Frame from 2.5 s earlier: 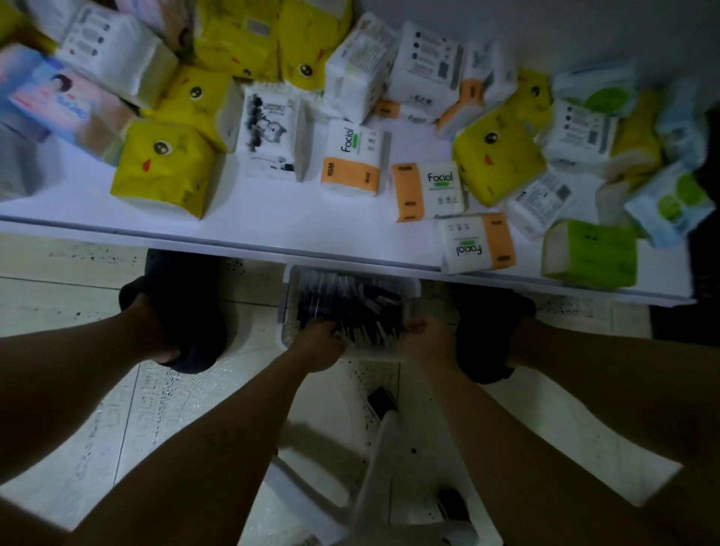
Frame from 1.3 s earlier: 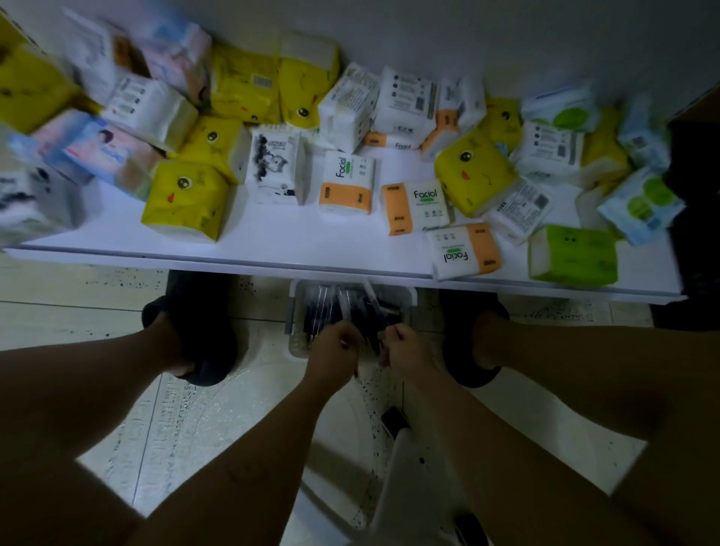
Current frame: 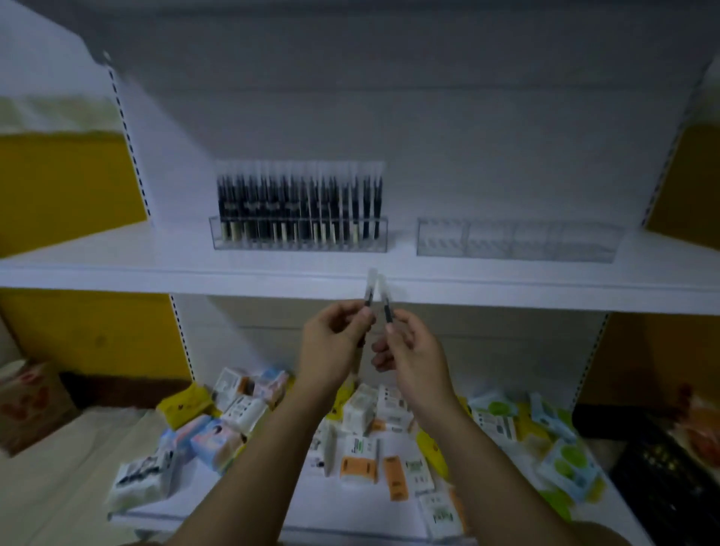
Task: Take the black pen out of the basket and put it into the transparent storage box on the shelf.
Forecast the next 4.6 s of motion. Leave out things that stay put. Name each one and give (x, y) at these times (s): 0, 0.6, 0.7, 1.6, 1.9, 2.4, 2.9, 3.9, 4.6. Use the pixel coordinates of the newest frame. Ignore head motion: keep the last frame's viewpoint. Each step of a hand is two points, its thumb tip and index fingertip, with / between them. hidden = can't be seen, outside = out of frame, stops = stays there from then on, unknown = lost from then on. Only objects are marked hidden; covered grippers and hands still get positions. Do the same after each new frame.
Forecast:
black pen with clear cap: (366, 312) (359, 207) (367, 193) (369, 177) (368, 179) (366, 180) (366, 182) (366, 203) (365, 208)
black pen with clear cap: (388, 315) (396, 203) (396, 188) (380, 181) (377, 198) (376, 209) stops
left hand: (367, 311)/(369, 308) (364, 183)/(357, 145) (372, 168)/(362, 122) (375, 158)/(374, 117) (370, 153)/(372, 118) (370, 154)/(370, 120) (367, 153)/(368, 119) (370, 173)/(371, 148) (367, 167)/(364, 160)
right hand: (388, 324)/(379, 315) (391, 189)/(388, 184) (393, 176)/(392, 169) (378, 171)/(378, 167) (377, 186)/(377, 180) (374, 198)/(376, 192) (375, 198)/(376, 193) (376, 199)/(379, 193) (376, 174)/(372, 157)

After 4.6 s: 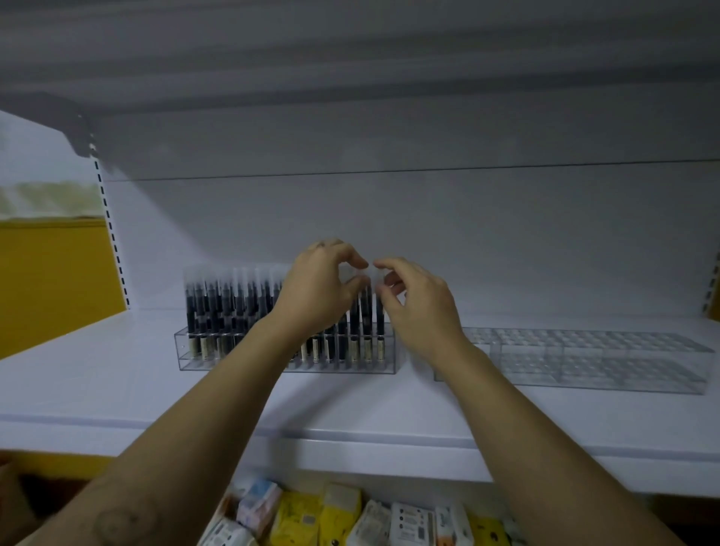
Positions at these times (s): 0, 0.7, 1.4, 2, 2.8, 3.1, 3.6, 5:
left hand: (368, 272)/(364, 262) (363, 370)/(356, 318) outside outside outside outside outside outside
right hand: (379, 281)/(374, 259) (377, 375)/(382, 310) outside outside outside outside outside outside

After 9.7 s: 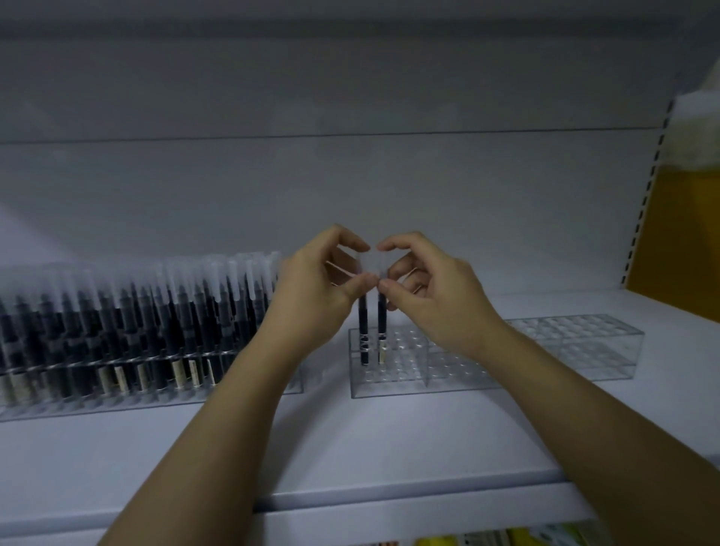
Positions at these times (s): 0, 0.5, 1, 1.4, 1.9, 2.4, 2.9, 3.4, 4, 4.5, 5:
left hand: (377, 273)/(369, 248) (369, 361)/(363, 300) outside outside outside outside outside outside outside outside outside
right hand: (379, 281)/(376, 247) (401, 375)/(409, 303) outside outside outside outside outside outside outside outside outside

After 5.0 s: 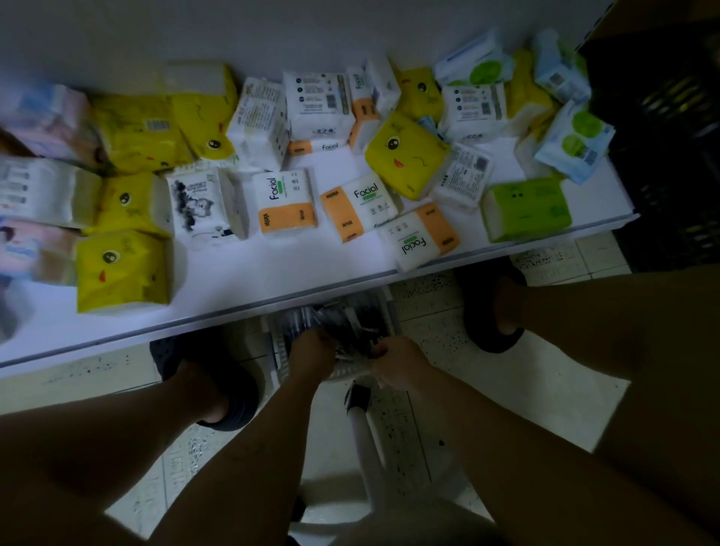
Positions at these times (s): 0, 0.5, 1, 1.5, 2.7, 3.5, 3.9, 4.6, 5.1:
black pen with clear cap: (335, 350) (339, 323) (363, 178) hidden hidden hidden hidden hidden hidden
black pen with clear cap: (372, 347) (378, 308) (421, 166) hidden hidden hidden hidden hidden hidden
left hand: (325, 340)/(329, 350) (324, 320)/(327, 315) (329, 109)/(329, 115) unknown
right hand: (373, 369)/(374, 375) (383, 337)/(379, 335) (409, 231)/(397, 220) unknown

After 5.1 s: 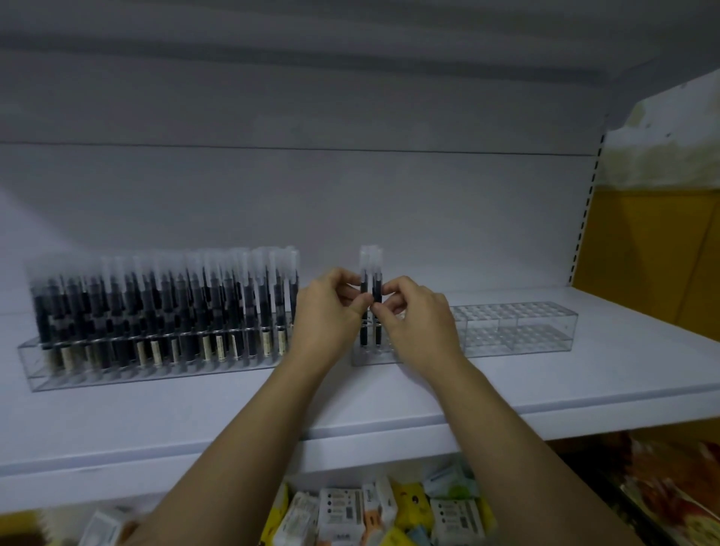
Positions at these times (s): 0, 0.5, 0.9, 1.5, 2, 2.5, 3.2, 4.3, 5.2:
left hand: (367, 293)/(361, 281) (385, 342)/(363, 299) outside/(357, 542) outside outside outside outside outside outside
right hand: (371, 302)/(378, 295) (382, 346)/(406, 302) outside/(388, 493) outside outside outside outside outside outside

